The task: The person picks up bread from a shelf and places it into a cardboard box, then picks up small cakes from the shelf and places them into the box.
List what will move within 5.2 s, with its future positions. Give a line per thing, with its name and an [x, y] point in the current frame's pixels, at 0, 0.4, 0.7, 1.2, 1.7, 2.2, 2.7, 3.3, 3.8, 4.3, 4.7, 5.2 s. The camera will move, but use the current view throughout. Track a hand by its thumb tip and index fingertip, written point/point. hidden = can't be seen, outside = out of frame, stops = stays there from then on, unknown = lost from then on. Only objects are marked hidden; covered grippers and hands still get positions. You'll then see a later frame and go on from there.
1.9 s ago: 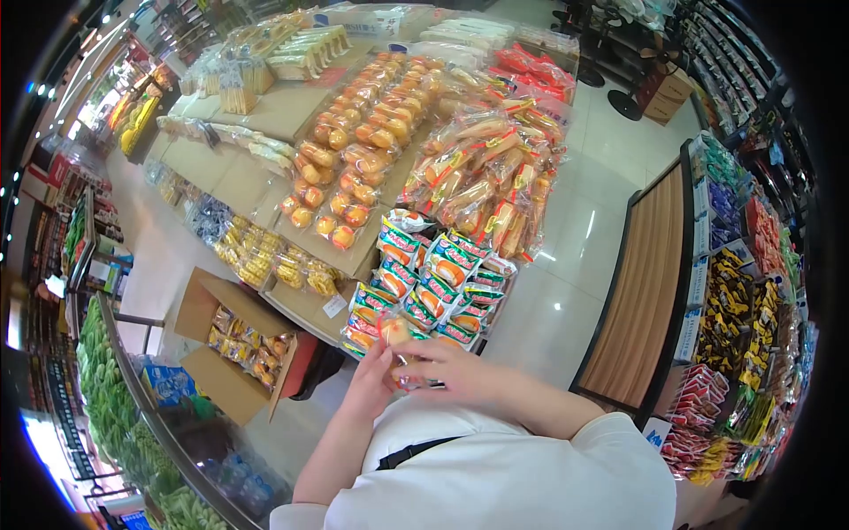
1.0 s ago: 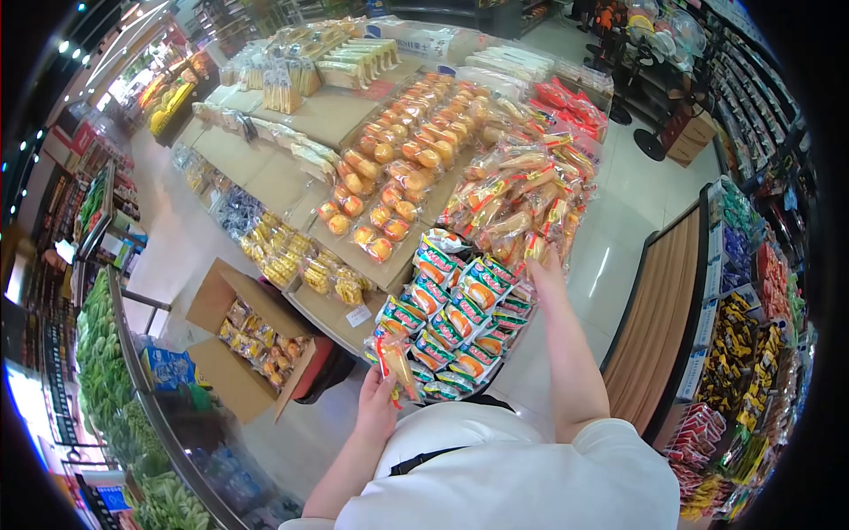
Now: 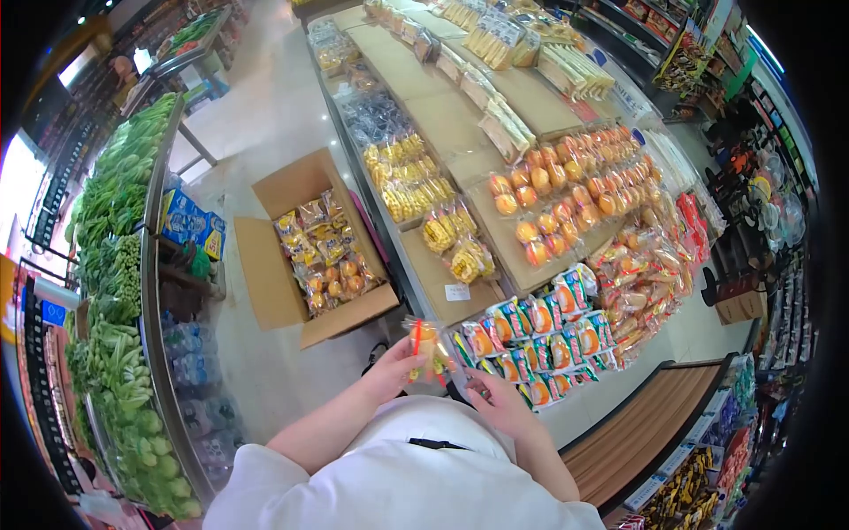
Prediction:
long bread in clear wrapper: [421, 344] [326, 278] [340, 229] [336, 236] hidden hidden hidden hidden hidden hidden hidden hidden
long bread in clear wrapper: [439, 358] [333, 277] [346, 230] [350, 234] hidden hidden hidden hidden hidden hidden hidden hidden
long bread in clear wrapper: hidden hidden hidden hidden hidden hidden [630, 315] [629, 308] [501, 388] [457, 377] [450, 376] [427, 359]
long bread in clear wrapper: hidden hidden hidden hidden hidden hidden hidden hidden [654, 294] [633, 261] [631, 287] [457, 353]
left hand: [425, 358]/[431, 337] [332, 284]/[330, 278] [341, 234]/[340, 232] [337, 236]/[334, 241] [341, 252]/[343, 242] [398, 314]/[404, 303] [449, 387]/[458, 378] [442, 402]/[448, 391] [484, 381]/[491, 376] [446, 373]/[455, 366] [442, 366]/[451, 352] [429, 345]/[451, 337]
right hand: [470, 395]/[470, 370] [407, 351]/[410, 337] [395, 350]/[397, 342] [383, 346]/[388, 339] [390, 354]/[396, 347] [451, 382]/[454, 372] [614, 364]/[625, 350] [628, 305]/[632, 298] [517, 431]/[501, 416] [626, 264]/[636, 253] [624, 299]/[629, 285] [466, 394]/[460, 359]

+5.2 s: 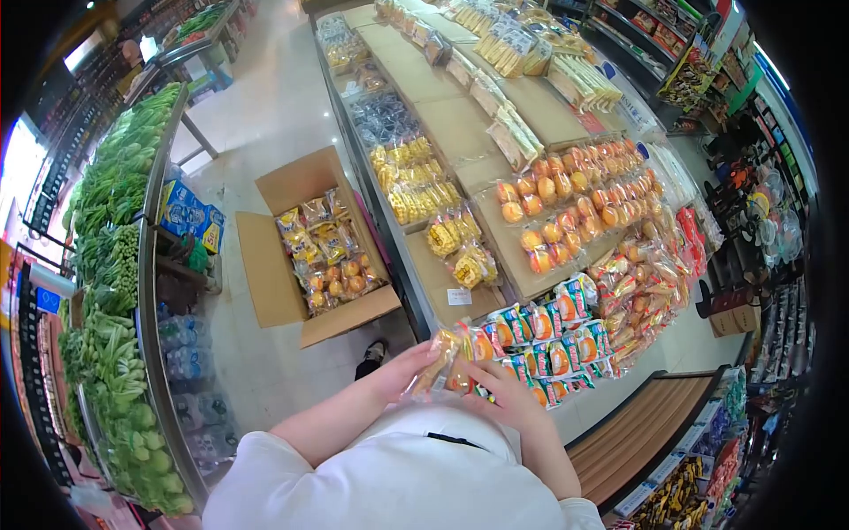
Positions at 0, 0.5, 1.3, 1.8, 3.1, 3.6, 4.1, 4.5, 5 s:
long bread in clear wrapper: [435, 363] [321, 249] stops
long bread in clear wrapper: [463, 358] [328, 246] [336, 242] stops
left hand: [437, 350]/[457, 342] [328, 251]/[330, 255] [324, 241]/[320, 252] [328, 255]/[326, 252] [334, 384]/[334, 380] [300, 408]/[301, 406] [236, 379]/[240, 376] [199, 356]/[204, 355] [185, 295]/[188, 294]
right hand: [470, 398]/[466, 364] [390, 334]/[390, 315] [376, 317]/[377, 308] [378, 317]/[379, 308] [426, 412]/[418, 408] [417, 435]/[413, 434] [265, 374]/[263, 365] [236, 327]/[242, 309] [243, 267]/[249, 251]

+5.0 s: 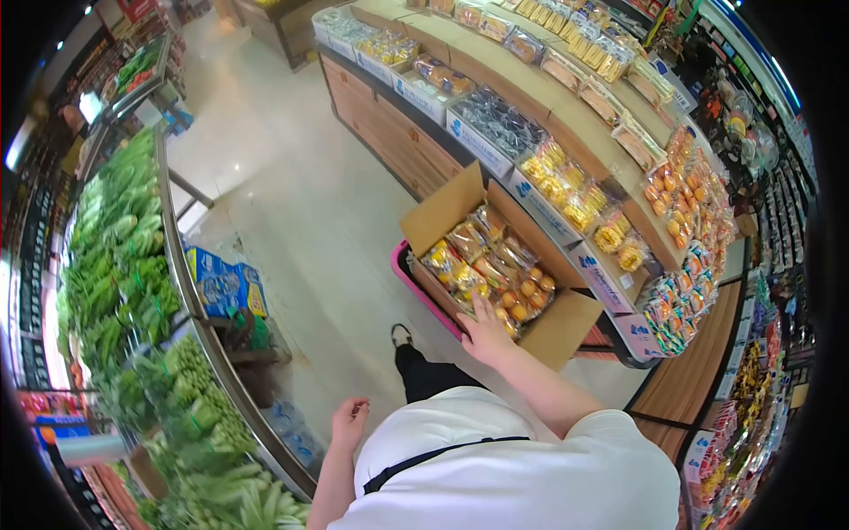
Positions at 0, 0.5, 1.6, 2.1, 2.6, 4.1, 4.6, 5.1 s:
left hand: [365, 406]/[366, 402] [309, 306]/[311, 303] [266, 171]/[270, 173] [321, 93]/[322, 96] [337, 77]/[337, 79] [278, 56]/[281, 57] [291, 33]/[293, 35] [299, 24]/[301, 26]
right hand: [466, 336]/[462, 315] [435, 302]/[434, 289] [342, 125]/[345, 124] [404, 74]/[405, 77] [407, 62]/[408, 64] [318, 29]/[320, 31] [323, 20]/[324, 22] [325, 15]/[327, 17]

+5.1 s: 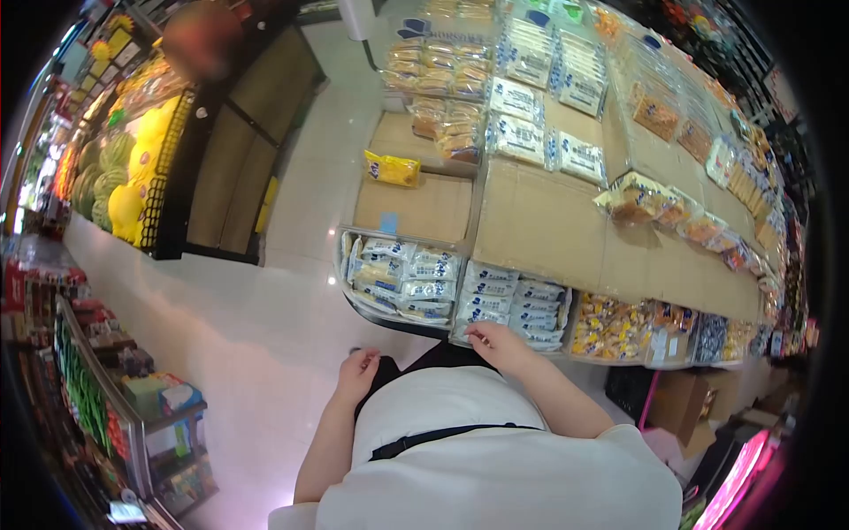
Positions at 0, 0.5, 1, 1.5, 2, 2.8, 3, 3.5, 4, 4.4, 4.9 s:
small brown cake in clear packet: [426, 127] [426, 127] [426, 127] [426, 127] [426, 127] [373, 196] [375, 217] [375, 236] [369, 239] [351, 239] [334, 289]
small brown cake in clear packet: [427, 109] [427, 109] [427, 109] [427, 109] [427, 109] [427, 109] [427, 109] [434, 118] [410, 119] [368, 134] [328, 220]
left hand: [377, 358]/[378, 354] [293, 327]/[298, 324] [285, 305]/[291, 304] [301, 258]/[308, 260] [389, 120]/[395, 106] [339, 136]/[340, 140] [377, 119]/[389, 119] [418, 122]/[433, 105] [405, 106]/[422, 105] [361, 110]/[379, 126] [321, 202]/[341, 216]
right hand: [473, 342]/[469, 335] [378, 352]/[372, 349] [350, 348]/[345, 344] [366, 291]/[362, 288] [360, 273]/[360, 267] [361, 173]/[377, 175] [367, 189]/[384, 194] [367, 214]/[384, 217] [367, 215]/[379, 216] [353, 220]/[362, 219] [314, 264]/[344, 266]

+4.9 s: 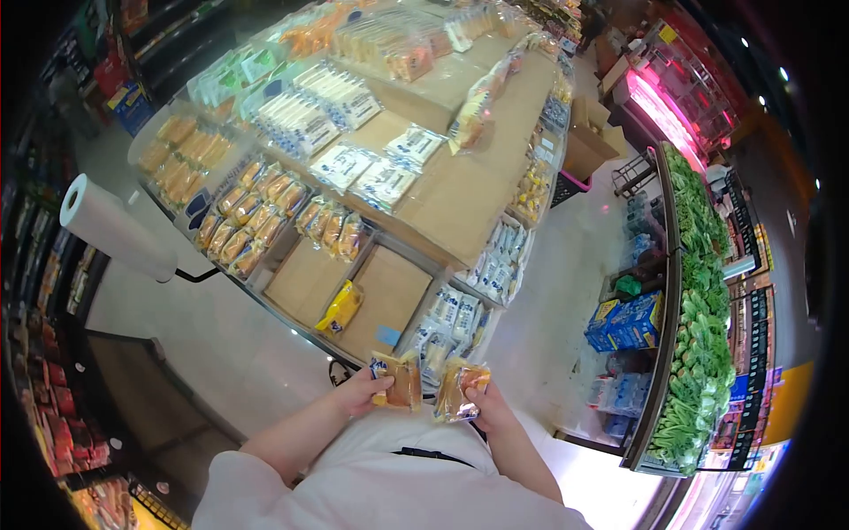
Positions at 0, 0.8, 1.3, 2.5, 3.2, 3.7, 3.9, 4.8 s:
small brown cake in clear packet: [460, 391] [542, 397] [545, 369] [620, 256] [607, 188] [633, 162] [635, 165] [624, 131]
small brown cake in clear packet: [397, 382] [485, 401] [495, 387] [587, 271] [575, 193] [609, 164] [614, 161] [595, 122]
left hand: [391, 379]/[403, 366] [491, 402]/[485, 390] [497, 383]/[495, 370] [592, 260]/[586, 259] [578, 181]/[573, 183] [612, 154]/[607, 156] [617, 151]/[612, 154] [596, 114]/[595, 118]
right hand: [465, 392]/[462, 371] [549, 395]/[542, 383] [551, 364]/[542, 353] [625, 245]/[613, 246] [607, 179]/[597, 183] [631, 156]/[623, 159] [632, 161]/[625, 163] [624, 131]/[617, 132]

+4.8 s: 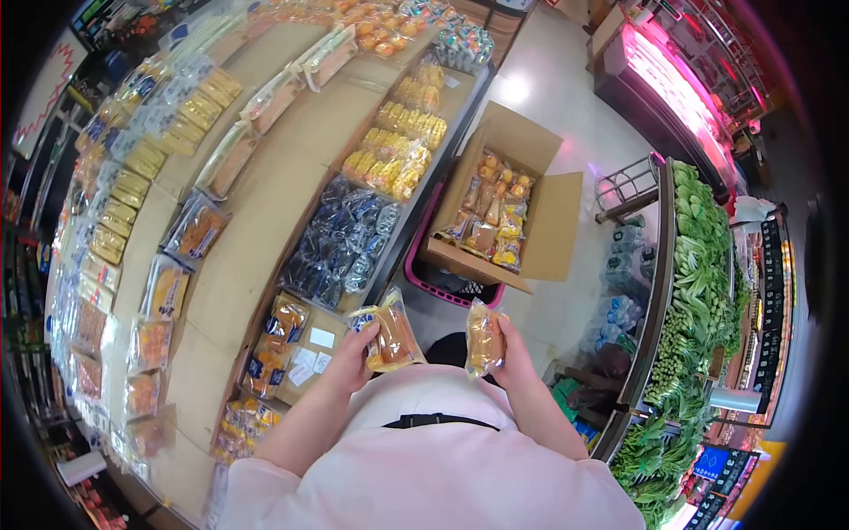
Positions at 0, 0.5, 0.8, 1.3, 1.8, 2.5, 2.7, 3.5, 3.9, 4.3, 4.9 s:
small brown cake in clear packet: [484, 339] [547, 249] [522, 237] [514, 239] [533, 226] stops
small brown cake in clear packet: [386, 334] [444, 265] [478, 253] [489, 247] [483, 245] [514, 216] [529, 210] [518, 211] [517, 212] [519, 210] [526, 204]
left hand: [373, 327]/[387, 320] [424, 274]/[418, 259] [454, 264]/[446, 252] [465, 263]/[451, 255] [461, 263]/[449, 255] [477, 261]/[473, 254] [473, 263]/[470, 257] unknown
right hand: [502, 318]/[481, 317] [553, 247]/[547, 243] [520, 234]/[530, 230] [508, 261]/[511, 232] [505, 257]/[495, 239] [515, 225]/[514, 222] [522, 214]/[522, 214] [513, 217]/[516, 195] [517, 228]/[512, 209] [520, 231]/[517, 210] [492, 253]/[484, 236]

